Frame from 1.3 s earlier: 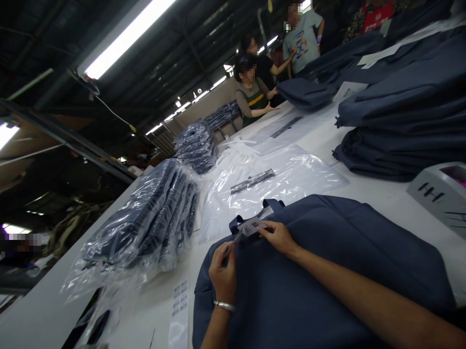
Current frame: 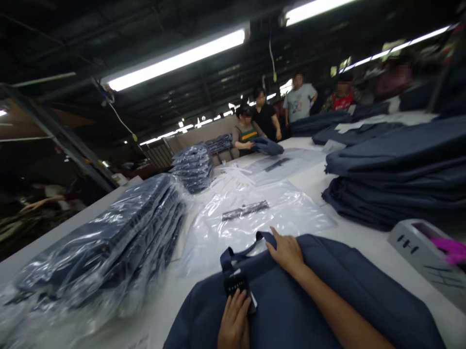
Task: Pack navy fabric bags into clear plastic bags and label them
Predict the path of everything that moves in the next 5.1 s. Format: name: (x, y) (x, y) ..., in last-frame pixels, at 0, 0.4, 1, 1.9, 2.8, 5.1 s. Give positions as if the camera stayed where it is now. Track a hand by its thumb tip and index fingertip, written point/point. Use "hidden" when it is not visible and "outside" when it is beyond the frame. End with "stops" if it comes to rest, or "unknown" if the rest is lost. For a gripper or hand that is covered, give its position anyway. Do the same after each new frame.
navy fabric bag: (299, 305) (302, 252) (284, 332) (292, 335) outside outside
paper hang tags: (237, 287) hidden hidden (244, 306) (240, 311) hidden
right hand: (269, 244)/(272, 228) (267, 244)/(259, 225) (250, 255)/(247, 225) unknown

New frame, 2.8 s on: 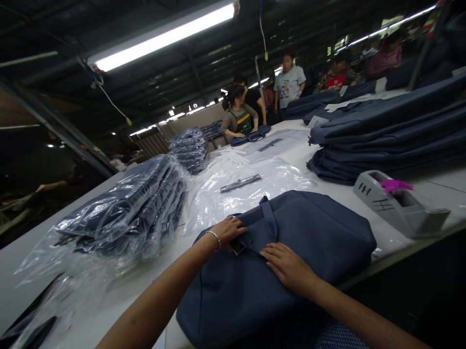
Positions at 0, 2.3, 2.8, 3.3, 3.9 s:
navy fabric bag: (273, 262) (275, 255) (220, 189) (259, 255) (259, 259)
left hand: (232, 251)/(249, 231) (249, 252)/(250, 233) (242, 217)/(254, 208) unknown
right hand: (270, 263)/(259, 253) (284, 269)/(276, 264) (237, 238)/(237, 229) (272, 306)/(251, 286) (252, 198)/(255, 189)

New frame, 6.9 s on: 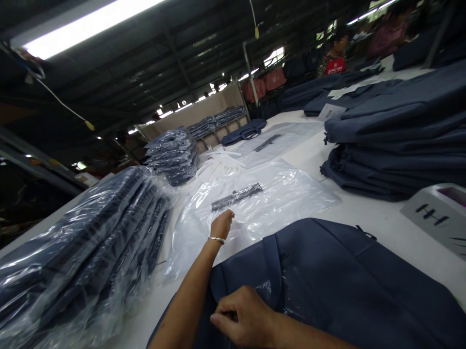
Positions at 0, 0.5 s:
left hand: (233, 215)/(234, 218) (239, 229)/(238, 219)
right hand: (214, 319)/(219, 328) (248, 242)/(239, 223)

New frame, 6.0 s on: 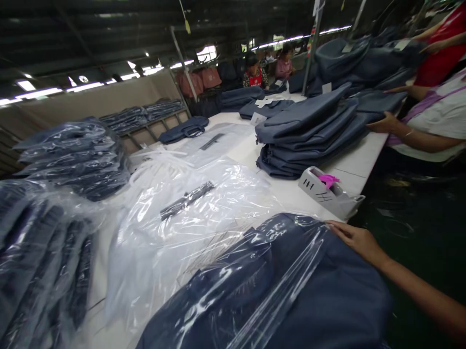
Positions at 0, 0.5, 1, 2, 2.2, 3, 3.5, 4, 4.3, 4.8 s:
navy fabric bag: (273, 296) (229, 297) (243, 311) (246, 331) (244, 330) (231, 318) (230, 294) (221, 288) (218, 267) (221, 276)
clear plastic bag: (244, 271) (211, 269) (223, 279) (228, 297) (226, 297) (224, 294) (218, 285) (208, 279) (205, 258) (221, 265)
right hand: (331, 228)/(324, 227) (300, 209)/(294, 208) (305, 213)/(297, 208) (324, 254)/(310, 244) outside/(297, 327) (302, 321)/(286, 312) (293, 264)/(284, 246) unknown

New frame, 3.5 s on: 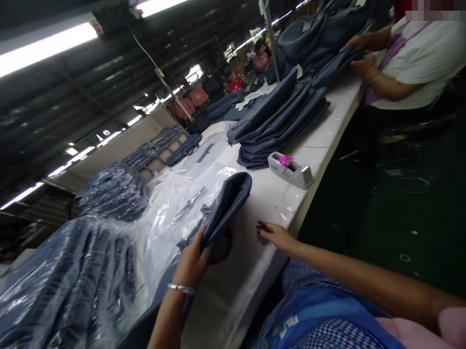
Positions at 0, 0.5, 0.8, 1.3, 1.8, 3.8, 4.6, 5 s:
navy fabric bag: (200, 252) (191, 248) (195, 240) (206, 249) (202, 259) (188, 255) (195, 242) (196, 239)
clear plastic bag: (191, 247) (182, 243) (187, 236) (203, 241) (210, 263) (204, 260) (209, 247) (214, 251)
left hand: (211, 243)/(207, 224) (199, 233)/(197, 217) (205, 242)/(201, 225) (215, 280)/(221, 252) (230, 262)/(229, 238) (212, 275)/(207, 257) (246, 218)/(238, 198) (246, 238)/(242, 222)

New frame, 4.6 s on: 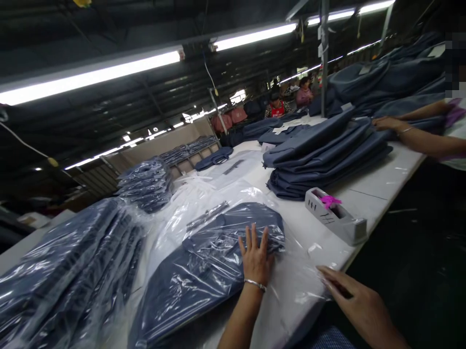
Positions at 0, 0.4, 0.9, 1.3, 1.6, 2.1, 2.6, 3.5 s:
navy fabric bag: (210, 267) (214, 265) (215, 278) stops
clear plastic bag: (222, 276) (226, 285) (226, 295) (233, 294) (239, 293) (241, 290) (234, 296) (229, 310)
left hand: (269, 255)/(267, 229) (268, 283)/(268, 262) outside outside outside outside outside (239, 324)/(233, 293)
right hand: (327, 283)/(320, 270) (345, 285)/(338, 273) (339, 270)/(333, 257) (357, 274)/(353, 261) (334, 305)/(320, 277) (295, 329)/(281, 320) (237, 285)/(220, 280) outside/(274, 341)

